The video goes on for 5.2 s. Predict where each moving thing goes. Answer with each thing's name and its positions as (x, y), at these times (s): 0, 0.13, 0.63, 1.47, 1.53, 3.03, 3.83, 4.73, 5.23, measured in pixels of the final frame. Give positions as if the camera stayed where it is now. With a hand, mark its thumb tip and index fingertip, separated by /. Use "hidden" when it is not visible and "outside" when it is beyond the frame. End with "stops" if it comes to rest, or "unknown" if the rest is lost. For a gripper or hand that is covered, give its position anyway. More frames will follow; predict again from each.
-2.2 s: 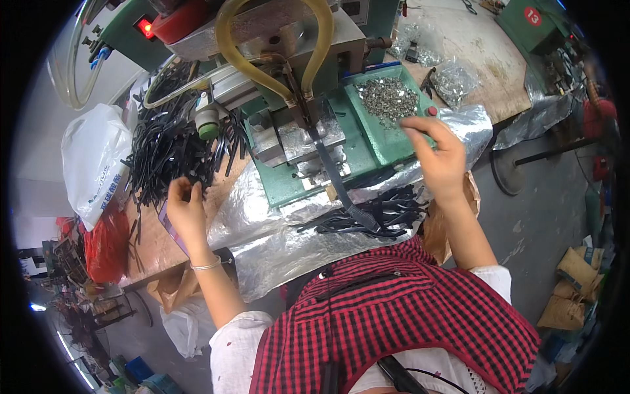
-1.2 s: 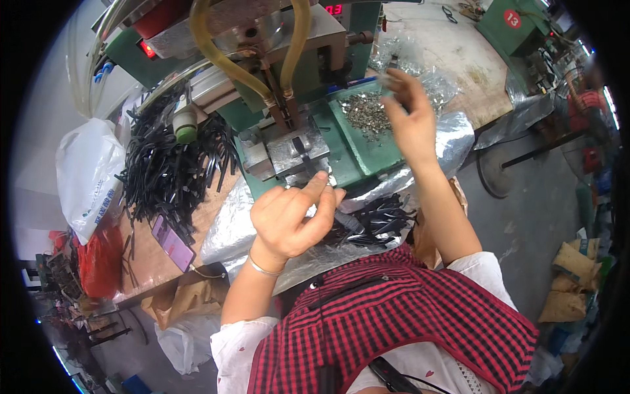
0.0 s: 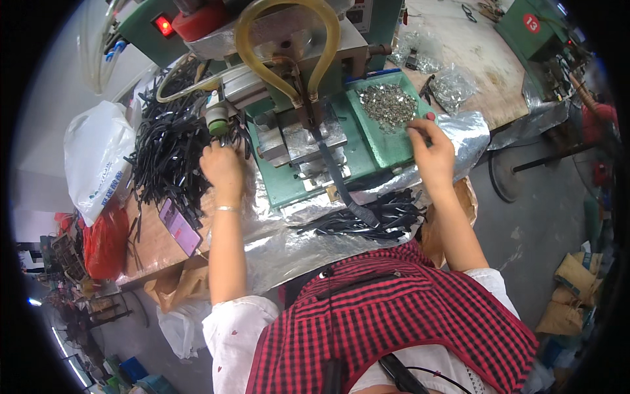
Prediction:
black strap: hidden (215, 158) (226, 171) (335, 173) (335, 175) (334, 180) hidden hidden hidden
black strap: hidden hidden hidden hidden hidden (217, 165) (258, 138) (337, 173) (338, 180)
left hand: (232, 154)/(225, 158) (223, 172)/(218, 173) (212, 164)/(217, 170) (346, 188)/(346, 189) (343, 188)/(349, 187) (207, 157)/(207, 152) (245, 161)/(242, 160) (349, 203)/(357, 184) (246, 144)/(239, 146)
right hand: (411, 132)/(411, 124) (427, 139)/(426, 132) (327, 129)/(333, 104) (406, 128)/(406, 116) (399, 136)/(398, 127) (331, 118)/(335, 105) (315, 148)/(329, 97) (404, 137)/(407, 136) (403, 114)/(394, 102)

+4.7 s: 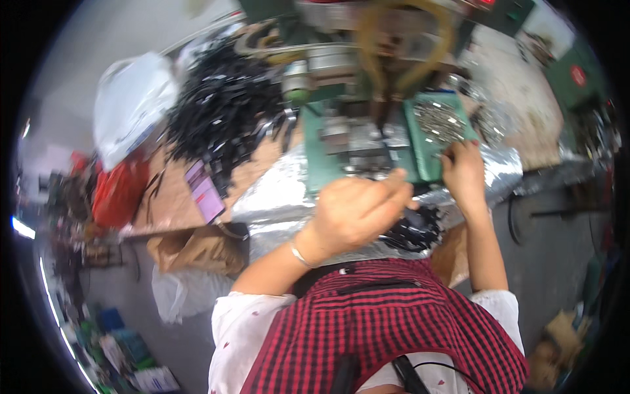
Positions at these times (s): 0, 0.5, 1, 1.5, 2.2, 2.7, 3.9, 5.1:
black strap: hidden hidden (264, 130) (269, 124) (394, 166) (397, 181) (397, 181) hidden
black strap: hidden hidden hidden hidden hidden hidden (273, 131) (395, 180)
left hand: (394, 205)/(410, 188) (294, 124)/(286, 125) (270, 129)/(265, 124) (246, 121)/(250, 123) (399, 186)/(392, 187) (344, 202)/(348, 186) (248, 128)/(254, 126) (363, 238)/(374, 226)
right hand: (448, 157)/(450, 156) (452, 135)/(446, 121) (461, 155)/(461, 146) (386, 121)/(403, 93) (452, 147)/(455, 135) (455, 153)/(456, 151) (388, 119)/(401, 99) (441, 156)/(445, 153)

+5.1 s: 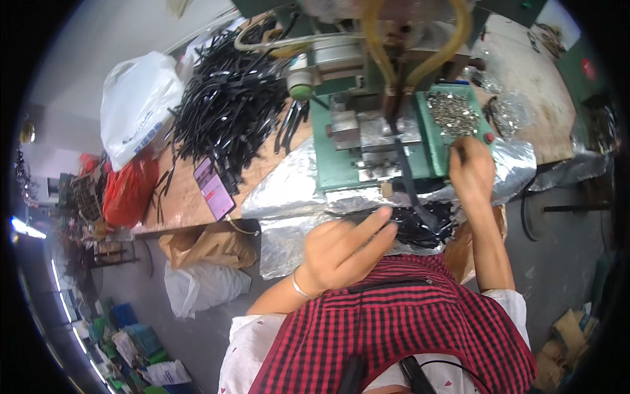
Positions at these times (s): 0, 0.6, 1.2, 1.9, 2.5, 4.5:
black strap: hidden (292, 116) (276, 147) (392, 168) (402, 183) hidden
left hand: (374, 237)/(385, 225) (283, 131)/(282, 126) (258, 131)/(274, 142) (396, 164)/(395, 161) (405, 185)/(412, 176) (403, 184)/(408, 190)
right hand: (455, 150)/(459, 147) (482, 148)/(482, 139) (400, 118)/(413, 94) (487, 110)/(497, 88) (449, 149)/(452, 144) (477, 108)/(488, 86)

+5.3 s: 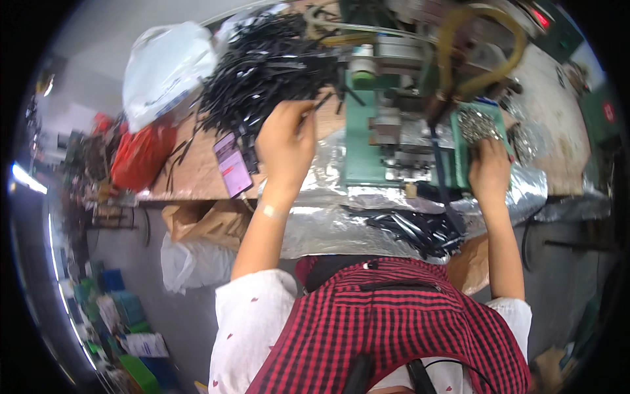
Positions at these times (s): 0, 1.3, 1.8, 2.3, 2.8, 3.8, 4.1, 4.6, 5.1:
black strap: hidden (331, 70) (442, 164) (435, 177) (438, 177) (438, 177) hidden hidden hidden
black strap: hidden hidden hidden hidden hidden (300, 114) (345, 146) (435, 180) (440, 183)
left hand: (315, 119)/(311, 109) (346, 78)/(343, 70) (438, 187)/(443, 180) (432, 182)/(439, 176) (313, 106)/(313, 102) (275, 108)/(287, 109) (344, 138)/(348, 132) (425, 149)/(437, 172) (430, 149)/(442, 172)
right hand: (478, 152)/(478, 147) (425, 121)/(442, 99) (476, 160)/(472, 146) (479, 157)/(481, 154) (490, 146)/(491, 138) (432, 121)/(443, 104) (428, 130)/(446, 98) (483, 161)/(483, 148) (480, 162)/(484, 157)

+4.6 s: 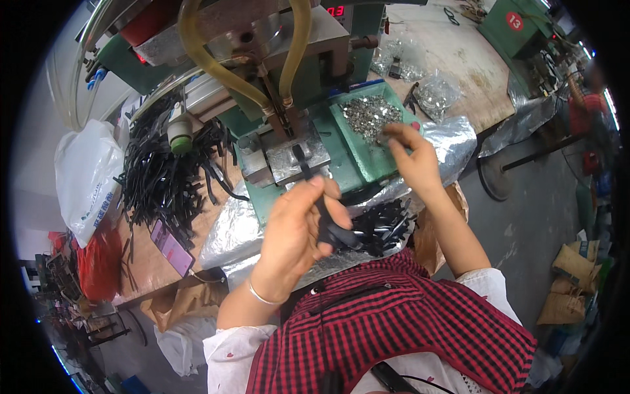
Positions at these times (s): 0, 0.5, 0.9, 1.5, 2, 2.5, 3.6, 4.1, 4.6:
black strap: (222, 182) (222, 182) (222, 182) (234, 195) (210, 183) (309, 192) (325, 200) stops
black strap: hidden hidden hidden hidden hidden hidden hidden (206, 168) (203, 182)
left hand: (309, 170)/(331, 186) (313, 168)/(336, 184) (302, 237)/(301, 228) (236, 198)/(234, 191) (213, 186)/(214, 179) (317, 222)/(314, 212) (200, 197)/(197, 191) (211, 171)/(208, 166) (197, 181)/(199, 183)
right hand: (391, 143)/(386, 131) (390, 145)/(392, 138) (397, 145)/(400, 142) (412, 138)/(411, 130) (311, 138)/(315, 116) (310, 168)/(312, 113) (384, 137)/(385, 129) (405, 147)/(402, 139) (307, 142)/(312, 115)

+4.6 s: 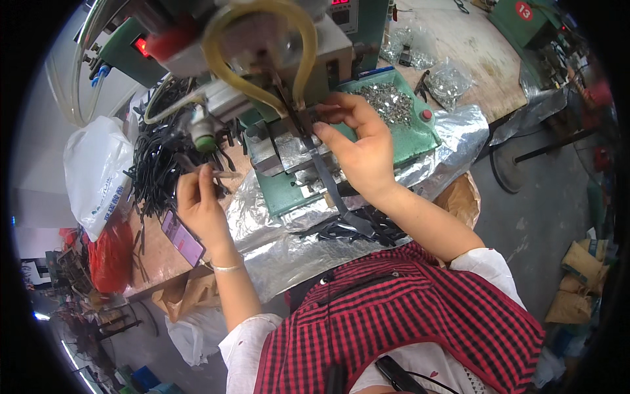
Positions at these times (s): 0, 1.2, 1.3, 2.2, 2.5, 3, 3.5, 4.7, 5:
black strap: (212, 173) (333, 193) (333, 193) (333, 193) (333, 193) hidden hidden hidden hidden
black strap: hidden hidden hidden (220, 163) (195, 180) (235, 181) (197, 125) (250, 160) (337, 186)
left hand: (206, 172)/(209, 174) (305, 212)/(302, 201) (242, 197)/(239, 187) (212, 169)/(212, 169) (198, 175)/(202, 174) (245, 185)/(230, 181) (213, 135)/(208, 130) (240, 166)/(234, 166) (349, 189)/(340, 190)
right hand: (315, 130)/(320, 103) (399, 133)/(401, 129) (399, 135)/(401, 130) (330, 125)/(327, 115) (317, 129)/(321, 99) (327, 126)/(332, 88) (387, 128)/(390, 123) (311, 149)/(314, 100) (395, 133)/(385, 118)

